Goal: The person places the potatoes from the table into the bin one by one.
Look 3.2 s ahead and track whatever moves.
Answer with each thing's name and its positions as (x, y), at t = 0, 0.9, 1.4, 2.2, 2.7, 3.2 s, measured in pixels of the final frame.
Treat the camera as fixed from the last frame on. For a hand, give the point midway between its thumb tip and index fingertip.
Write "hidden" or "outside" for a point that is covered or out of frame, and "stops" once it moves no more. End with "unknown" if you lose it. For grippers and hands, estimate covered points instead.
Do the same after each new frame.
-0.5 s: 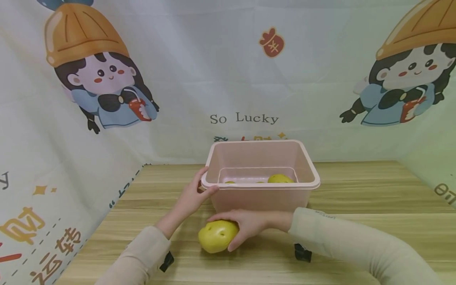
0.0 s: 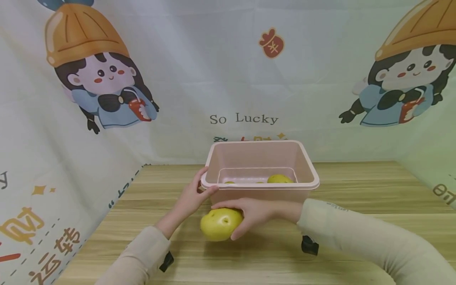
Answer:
yellow potato: (221, 224) (221, 199) (222, 177) (234, 145) (244, 139) (252, 143)
right hand: (217, 217) (216, 195) (218, 180) (228, 144) (237, 138) (245, 140)

